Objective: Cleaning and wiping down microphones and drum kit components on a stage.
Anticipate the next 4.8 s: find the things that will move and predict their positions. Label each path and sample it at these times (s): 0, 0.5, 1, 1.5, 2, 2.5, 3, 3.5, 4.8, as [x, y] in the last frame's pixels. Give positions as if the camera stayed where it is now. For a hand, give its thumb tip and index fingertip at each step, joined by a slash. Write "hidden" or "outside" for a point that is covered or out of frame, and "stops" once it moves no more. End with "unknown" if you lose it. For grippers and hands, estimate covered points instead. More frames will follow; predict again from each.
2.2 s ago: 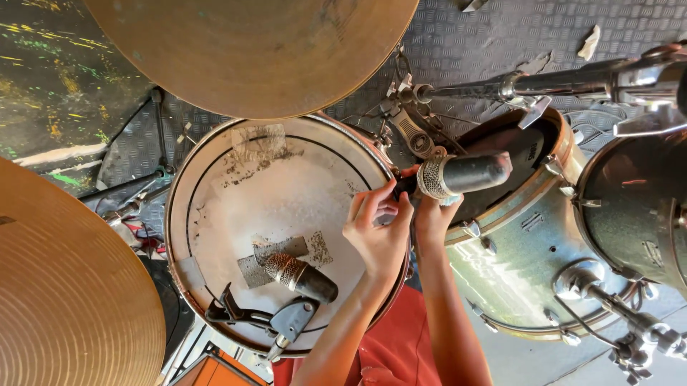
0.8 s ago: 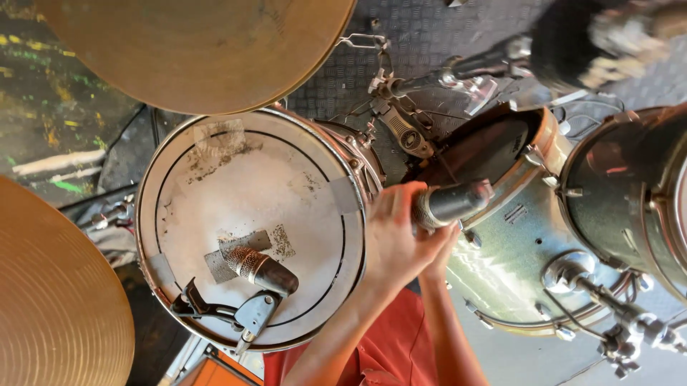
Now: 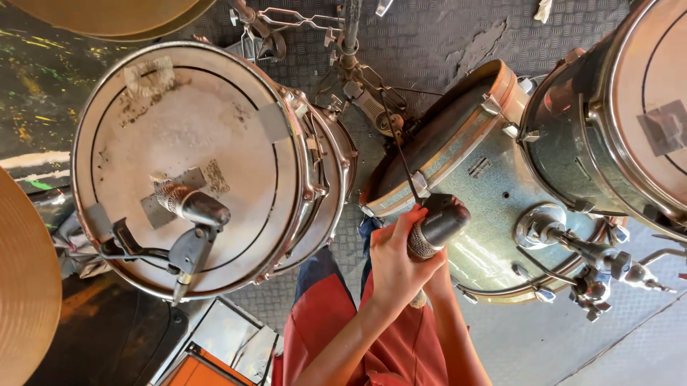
black drum microphone with rim clip: [436, 228] [408, 204] [429, 212] [482, 217] [521, 220] [521, 209] [551, 249] stops
blue and white cleaning cloth: [419, 298] [473, 254] [454, 232] [498, 243] [523, 244] [510, 233] [543, 380] outside outside
left hand: [436, 252]/[425, 212] [433, 231]/[406, 201] [442, 238]/[425, 206] [478, 238]/[473, 217] [512, 230]/[516, 211] [494, 228]/[509, 212] [505, 341]/[505, 338] outside outside
right hand: [399, 232]/[399, 213] [454, 235]/[456, 210] [421, 238]/[438, 185] [469, 232]/[505, 206] [505, 226]/[543, 220] [502, 223]/[531, 218] [538, 368]/[549, 358] outside outside

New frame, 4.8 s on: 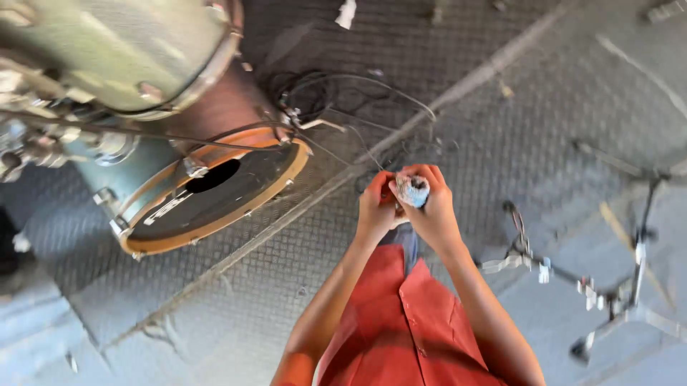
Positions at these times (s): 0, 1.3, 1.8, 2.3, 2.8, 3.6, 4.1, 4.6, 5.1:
black drum microphone with rim clip: [11, 91] [11, 91] [11, 91] [11, 91] [11, 91] [11, 91] [11, 91] [43, 129] outside
blue and white cleaning cloth: [412, 191] outside outside outside outside outside [89, 101] [76, 101] [22, 62]
left hand: [394, 190]/[400, 183] outside outside outside outside outside [115, 97]/[142, 103] [96, 100]/[127, 114] [41, 83]/[61, 90]
right hand: [390, 185]/[400, 177] outside outside outside outside outside [101, 98]/[102, 112] [93, 108]/[95, 119] [39, 81]/[39, 85]

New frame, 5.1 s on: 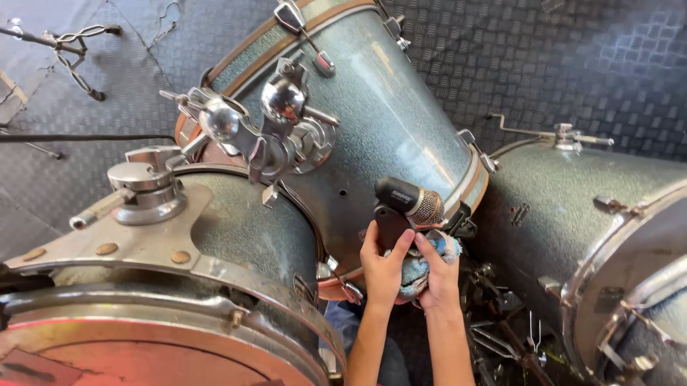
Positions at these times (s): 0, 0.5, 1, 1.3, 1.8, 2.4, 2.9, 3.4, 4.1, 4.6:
black drum microphone with rim clip: [408, 206] [441, 262] [425, 361] outside outside [386, 373] [403, 267] [415, 232] [429, 254] [432, 259]
blue and white cleaning cloth: [427, 261] [443, 318] outside outside outside outside [391, 311] [400, 296] [392, 283] [400, 268]
left hand: [415, 234]/[399, 225] [438, 294]/[427, 280] outside/[411, 365] outside outside outside/[379, 379] [395, 297]/[397, 276] [402, 251]/[406, 241] [413, 258]/[419, 249] [430, 256]/[423, 255]
right hand: [414, 236]/[424, 231] [443, 291]/[447, 287] [419, 382]/[429, 385] outside outside outside [397, 299]/[404, 298] [396, 290]/[402, 283] [399, 272]/[407, 266] [418, 265]/[423, 256]

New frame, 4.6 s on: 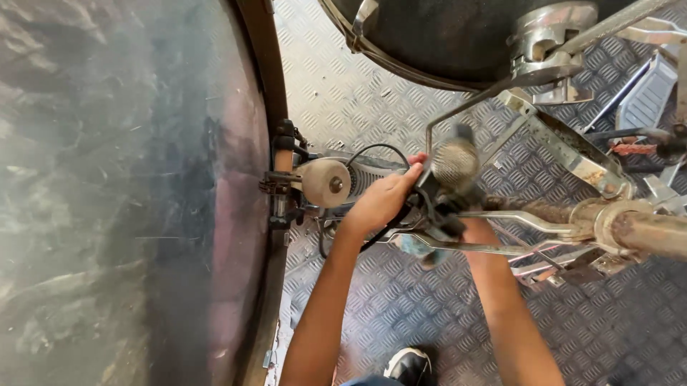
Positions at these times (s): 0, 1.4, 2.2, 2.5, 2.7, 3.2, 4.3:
black drum microphone with rim clip: [449, 177] [442, 191] [383, 200] [380, 200] [381, 197] [381, 195] [389, 260]
blue and white cleaning cloth: [421, 246] [446, 254] [420, 205] [432, 268] [415, 251] [406, 261] [425, 282]
left hand: [422, 168]/[420, 185] [346, 214]/[357, 209] [425, 266]/[403, 231] [408, 246]/[381, 219] [400, 226]/[371, 203] [389, 197]/[380, 203] [410, 277]/[385, 262]
right hand: [437, 210]/[432, 190] [440, 234]/[459, 202] [412, 202]/[410, 175] [427, 257]/[436, 232] [412, 233]/[437, 204] [403, 236]/[411, 219] [413, 295]/[426, 258]

